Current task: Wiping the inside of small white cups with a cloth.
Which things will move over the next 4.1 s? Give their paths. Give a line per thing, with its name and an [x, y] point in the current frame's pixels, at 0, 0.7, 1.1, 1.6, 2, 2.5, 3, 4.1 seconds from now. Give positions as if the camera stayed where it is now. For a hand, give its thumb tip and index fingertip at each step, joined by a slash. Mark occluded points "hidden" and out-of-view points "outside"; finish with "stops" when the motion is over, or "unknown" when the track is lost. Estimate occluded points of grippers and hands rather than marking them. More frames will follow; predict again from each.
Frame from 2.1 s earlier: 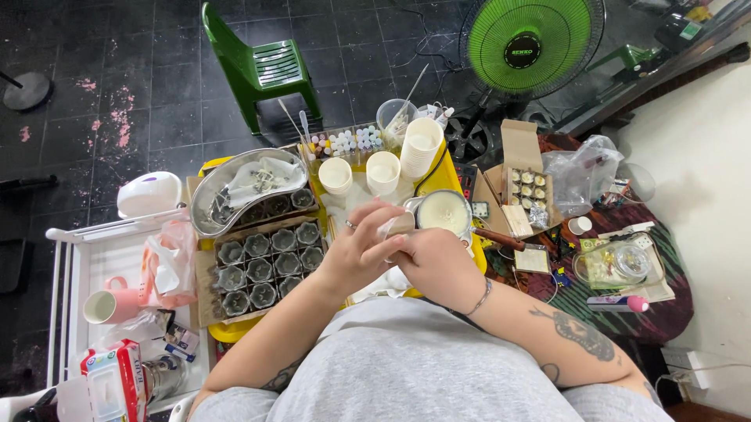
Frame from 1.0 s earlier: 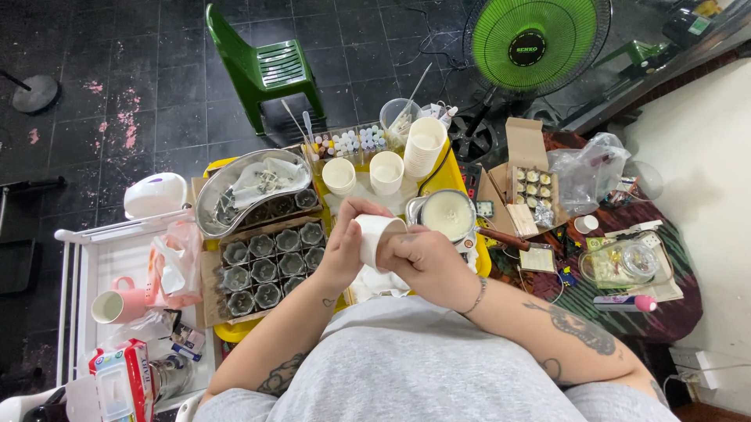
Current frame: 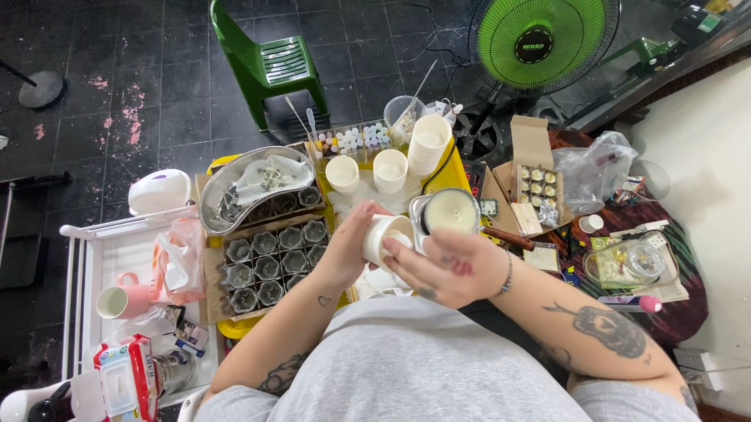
small white paper cup: [387, 239] [380, 230] [396, 219] [387, 221] [387, 225] [394, 233] [407, 245] [406, 248]
small crumpled white wipe: [398, 240] [401, 228] [403, 220] [397, 219] [397, 214] [427, 254] [402, 290] [402, 287]
left hand: [367, 205]/[388, 219] [356, 209]/[372, 206] [381, 222]/[370, 181] [382, 235]/[399, 208] [401, 243]/[411, 221] [396, 250]/[411, 236] [400, 278]/[402, 267] [392, 260]/[387, 225]
right hand: [419, 258]/[389, 250] [391, 255]/[388, 246] [420, 229]/[410, 206] [413, 258]/[387, 248] [417, 254]/[393, 234] [411, 249]/[403, 218] [407, 286]/[396, 216] [423, 275]/[405, 233]

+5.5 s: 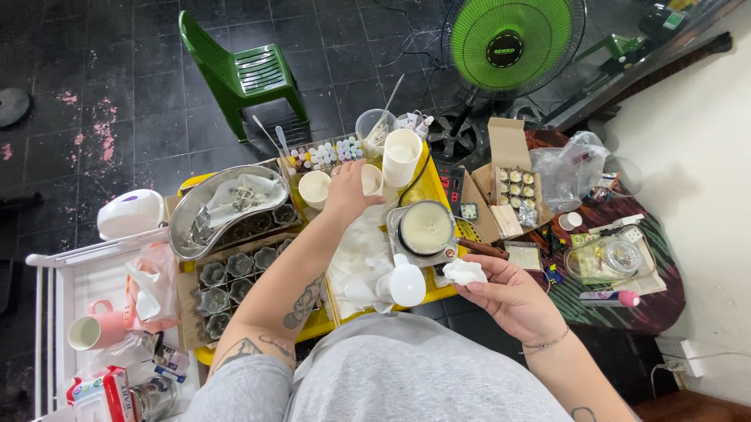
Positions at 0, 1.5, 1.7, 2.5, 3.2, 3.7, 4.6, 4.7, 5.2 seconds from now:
small white paper cup: [370, 181] [290, 206] stops
small white paper cup: [315, 188] [296, 233] [294, 238] [296, 278] [273, 268] [325, 272] [335, 228] [337, 226] [345, 228]
white cloth wipe: hidden hidden hidden hidden [343, 217] [400, 272] hidden hidden hidden
white spray bottle: [401, 284] [401, 284] [401, 284] [401, 284] [401, 284] [401, 284] [356, 289] [353, 286] [351, 280]
left hand: [384, 202]/[362, 159] [324, 246]/[276, 205] [321, 252]/[276, 212] [320, 285]/[275, 255] [299, 278]/[244, 245] [344, 294]/[317, 248] [341, 246]/[333, 208] [342, 247]/[336, 209] [342, 252]/[349, 212]
right hand: [476, 282]/[464, 257] [434, 288]/[444, 278] [436, 275]/[444, 271] [328, 227]/[333, 217] [358, 213]/[358, 198] [429, 284]/[399, 275] [359, 321]/[354, 245] [351, 310]/[348, 253] [347, 300]/[347, 267]

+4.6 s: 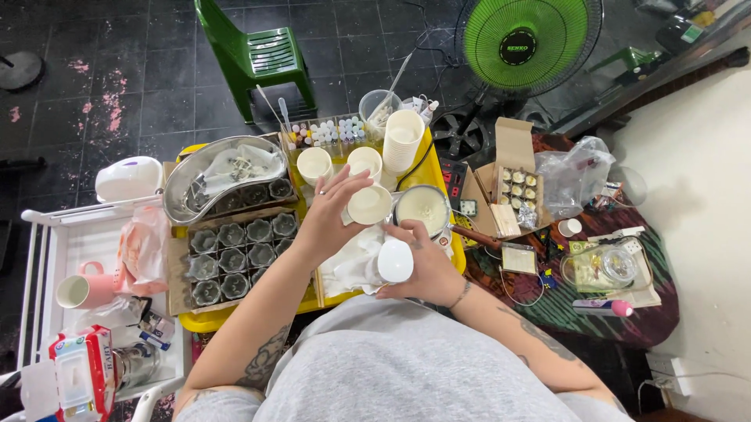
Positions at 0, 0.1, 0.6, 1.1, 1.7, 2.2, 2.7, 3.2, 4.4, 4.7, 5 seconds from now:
small white paper cup: [368, 205] [370, 203] [378, 206] [367, 198] [373, 212] [364, 219] [373, 213] [355, 212] [337, 212] [340, 211] [333, 213]
white cloth wipe: hidden hidden hidden hidden [480, 210] [385, 210] [391, 210] [375, 194] [367, 198] [363, 196] [359, 193]
white spray bottle: [391, 263] [387, 261] [384, 254] [380, 260] [362, 250] stops
left hand: [372, 223]/[371, 184] [373, 225]/[374, 184] [373, 230]/[386, 190] [373, 222]/[365, 174] [384, 242]/[374, 179] [388, 247]/[379, 194] [371, 224]/[384, 197] [363, 245]/[357, 190] [333, 189]/[354, 191] [327, 193]/[346, 192] [328, 191]/[346, 194]
right hand: [381, 300]/[386, 224] [374, 289]/[378, 232] [372, 278]/[376, 245] [380, 289]/[387, 215] [481, 206]/[507, 150] [388, 208]/[412, 194] [375, 267]/[379, 229] [396, 261]/[370, 205] [339, 290]/[339, 217] [354, 283]/[340, 217] [334, 290]/[334, 218]

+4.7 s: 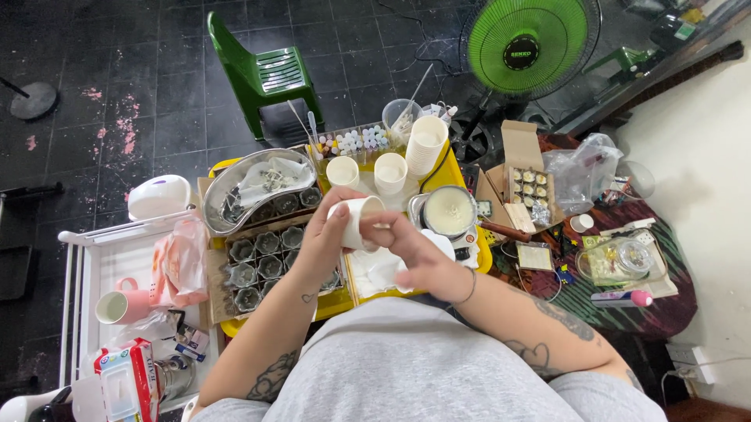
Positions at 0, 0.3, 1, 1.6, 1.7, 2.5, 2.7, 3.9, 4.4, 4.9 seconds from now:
small white paper cup: [358, 223] [352, 226] [357, 217] [359, 221] [363, 221] [361, 227] [360, 217] [387, 209] [392, 171] [382, 189]
white cloth wipe: [381, 206] [378, 204] [369, 199] [393, 224] [399, 217] [388, 220] [384, 210] [401, 200] [397, 189] [392, 177]
left hand: [343, 206]/[360, 204] [345, 204]/[362, 206] [338, 200]/[359, 198] [353, 214]/[362, 197] [356, 213]/[365, 198] [354, 216]/[365, 207] [350, 214]/[357, 195] [369, 187]/[388, 193] [403, 196]/[381, 151] [356, 171]/[387, 182]
right hand: [385, 292]/[362, 229] [364, 301]/[356, 230] [359, 301]/[353, 234] [386, 251]/[393, 196] [389, 242]/[396, 197] [373, 280]/[371, 246] [369, 275]/[368, 230] [400, 239]/[393, 228] [407, 191]/[404, 174] [396, 219]/[393, 209]

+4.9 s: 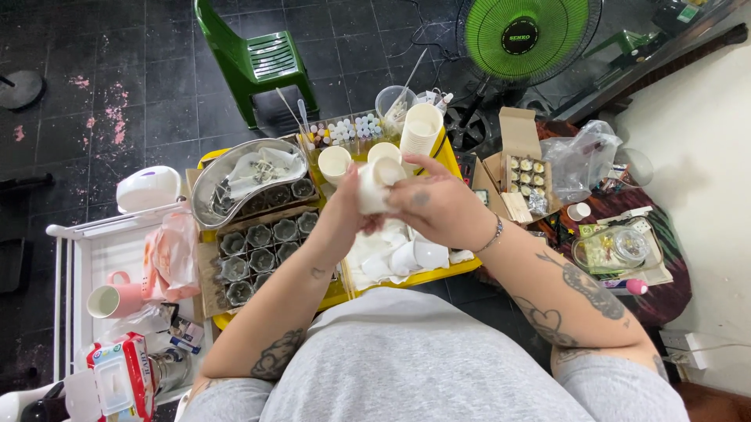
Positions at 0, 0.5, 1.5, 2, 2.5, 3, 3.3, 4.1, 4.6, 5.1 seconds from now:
small white paper cup: [378, 186] [374, 184] [376, 178] [384, 165] [380, 200] [381, 213] [398, 235] [414, 245] [411, 242] [408, 234]
white cloth wipe: [388, 175] [386, 172] hidden hidden [389, 205] [455, 187] [407, 211] [421, 214] [416, 217] [444, 243]
left hand: [351, 168]/[384, 179] [348, 157]/[382, 172] [345, 166]/[367, 161] [380, 180]/[367, 148] [362, 202]/[367, 152] [366, 222]/[357, 210] [409, 259]/[393, 188] [422, 283]/[389, 184] [412, 275]/[400, 210] [406, 264]/[405, 236]
right hand: [392, 217]/[389, 207] [406, 199]/[388, 200] [387, 221]/[379, 198] [398, 187]/[390, 169] [397, 237]/[391, 223] [465, 211]/[467, 202] [415, 244]/[407, 230] [416, 266]/[419, 224] [403, 275]/[405, 235] [436, 254]/[421, 222]

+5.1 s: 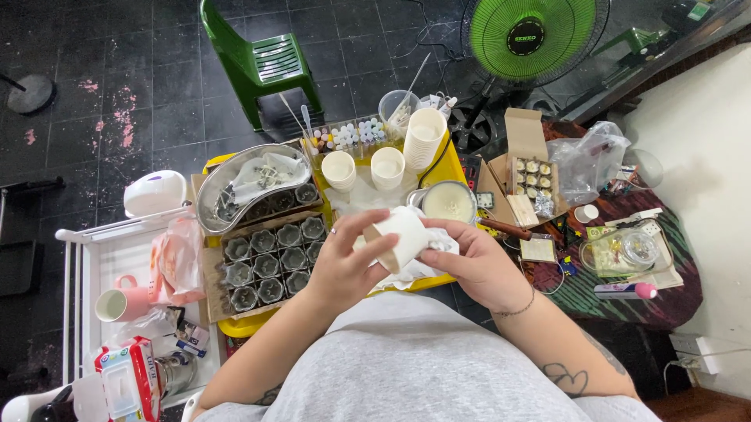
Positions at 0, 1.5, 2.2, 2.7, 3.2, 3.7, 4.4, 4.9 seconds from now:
small white paper cup: [397, 238] [390, 155] [379, 154] stops
small white paper cup: [338, 168] [338, 168] [334, 163] [384, 121] [390, 173] [369, 195] [403, 200] [412, 204]
white cloth wipe: [437, 245] [488, 249] [484, 254] [488, 250] [436, 171] [477, 199] hidden hidden
left hand: [399, 266]/[396, 238] [398, 175]/[376, 129] [371, 144]/[373, 144] [366, 121]/[357, 122] [381, 172]/[379, 170] [379, 216]/[368, 171] [390, 216]/[412, 185] [401, 213]/[422, 187]
right hand: [428, 257]/[414, 224] [500, 250]/[489, 234] [498, 252]/[485, 238] [502, 248]/[489, 234] [430, 193]/[429, 164] [483, 203]/[476, 196] [415, 287]/[411, 221] [407, 271]/[410, 235]

